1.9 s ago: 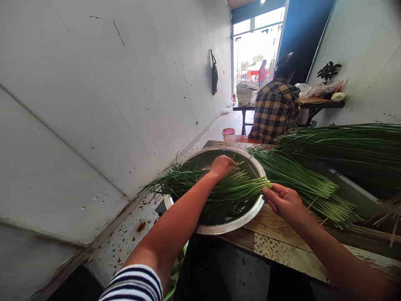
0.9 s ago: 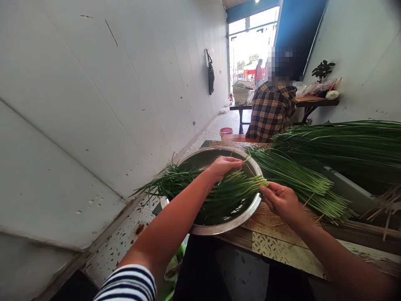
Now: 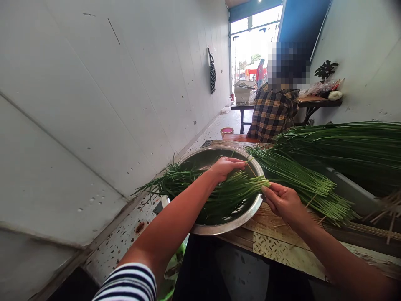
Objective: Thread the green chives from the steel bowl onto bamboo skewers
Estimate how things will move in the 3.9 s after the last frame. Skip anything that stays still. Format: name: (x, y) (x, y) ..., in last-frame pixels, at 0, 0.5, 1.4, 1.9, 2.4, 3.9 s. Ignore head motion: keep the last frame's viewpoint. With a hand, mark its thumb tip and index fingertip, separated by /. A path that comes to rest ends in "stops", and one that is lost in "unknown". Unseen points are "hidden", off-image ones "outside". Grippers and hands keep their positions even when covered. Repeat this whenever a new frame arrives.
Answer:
left hand: (249, 164)/(246, 164) (249, 165)/(246, 164) (227, 174)/(229, 172) (245, 164)/(245, 165) (250, 164)/(248, 165) (250, 165)/(249, 166)

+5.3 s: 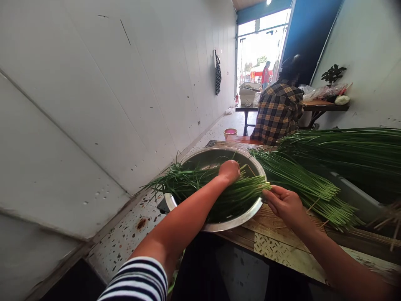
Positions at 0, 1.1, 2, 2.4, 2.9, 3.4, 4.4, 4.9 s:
left hand: (237, 172)/(239, 174) (248, 168)/(248, 167) (247, 167)/(248, 166) (247, 168)/(249, 167) (247, 168)/(249, 167) (247, 168)/(249, 167) (250, 171)/(252, 170) (240, 174)/(241, 173)
right hand: (262, 190)/(263, 198) (263, 187)/(265, 198) (263, 187)/(263, 197) (263, 187)/(262, 196) (263, 187)/(263, 197) (263, 188)/(262, 197) (264, 188)/(268, 200) (258, 206)/(254, 204)

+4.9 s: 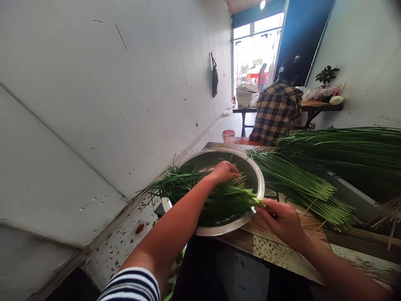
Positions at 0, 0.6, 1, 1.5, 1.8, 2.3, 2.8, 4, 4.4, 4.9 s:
left hand: (238, 176)/(240, 174) (238, 173)/(238, 173) (246, 170)/(246, 167) (247, 169)/(246, 167) (246, 169)/(246, 167) (246, 169)/(245, 167) (246, 170)/(245, 168) (243, 185)/(241, 184) (244, 176)/(244, 177) (247, 169)/(248, 168)
right hand: (257, 209)/(252, 206) (260, 194)/(260, 201) (262, 188)/(263, 198) (262, 188)/(265, 200) (262, 188)/(263, 198) (263, 188)/(265, 200) (262, 188)/(264, 199) (255, 218)/(246, 213) (261, 195)/(263, 205) (263, 188)/(264, 198)

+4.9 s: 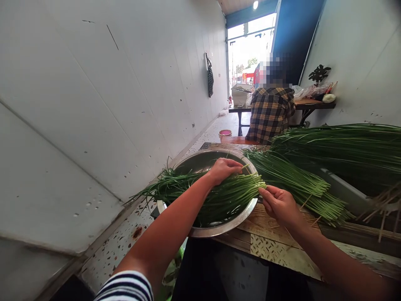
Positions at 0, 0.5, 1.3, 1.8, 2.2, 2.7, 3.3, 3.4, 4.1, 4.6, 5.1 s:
left hand: (243, 169)/(244, 168) (243, 167)/(243, 166) (243, 167)/(243, 167) (243, 168)/(244, 166) (247, 173)/(249, 172) (229, 184)/(234, 177) (224, 172)/(232, 172) (224, 171)/(233, 169) (240, 168)/(241, 167) stops

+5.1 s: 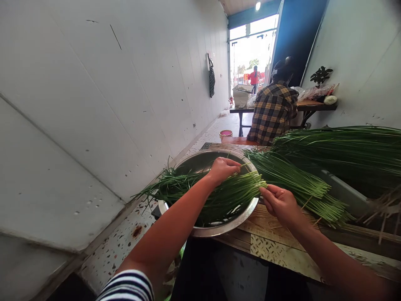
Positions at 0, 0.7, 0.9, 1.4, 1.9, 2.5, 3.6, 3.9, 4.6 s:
bunch of green chives on a bamboo skewer: (228, 191) (228, 191) (228, 191) (229, 192) (227, 190) (219, 205) (226, 193) stops
left hand: (241, 169)/(242, 167) (244, 166)/(243, 167) (243, 166)/(243, 166) (244, 167)/(244, 167) (248, 169)/(249, 172) (236, 177)/(239, 174) (240, 168)/(240, 170) (242, 170)/(241, 171) (243, 174)/(245, 172)
right hand: (259, 187)/(263, 198) (259, 187)/(262, 198) (259, 187)/(263, 198) (259, 187)/(261, 198) (259, 188)/(266, 200) (255, 218)/(248, 217) (258, 188)/(261, 198) stops

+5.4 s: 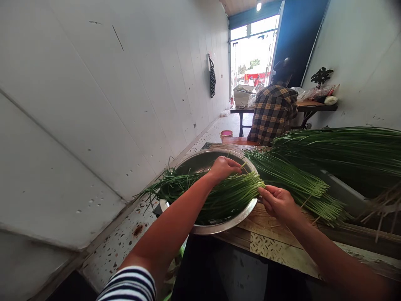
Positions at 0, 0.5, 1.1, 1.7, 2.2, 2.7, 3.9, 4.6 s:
left hand: (242, 171)/(243, 168) (243, 171)/(243, 169) (240, 169)/(236, 175) (238, 168)/(239, 168) (239, 172)/(240, 170) (239, 170)/(239, 169) (239, 165)/(239, 166) (239, 173)/(242, 172)
right hand: (258, 187)/(259, 197) (258, 187)/(260, 197) (255, 194)/(264, 207) (256, 191)/(261, 202) stops

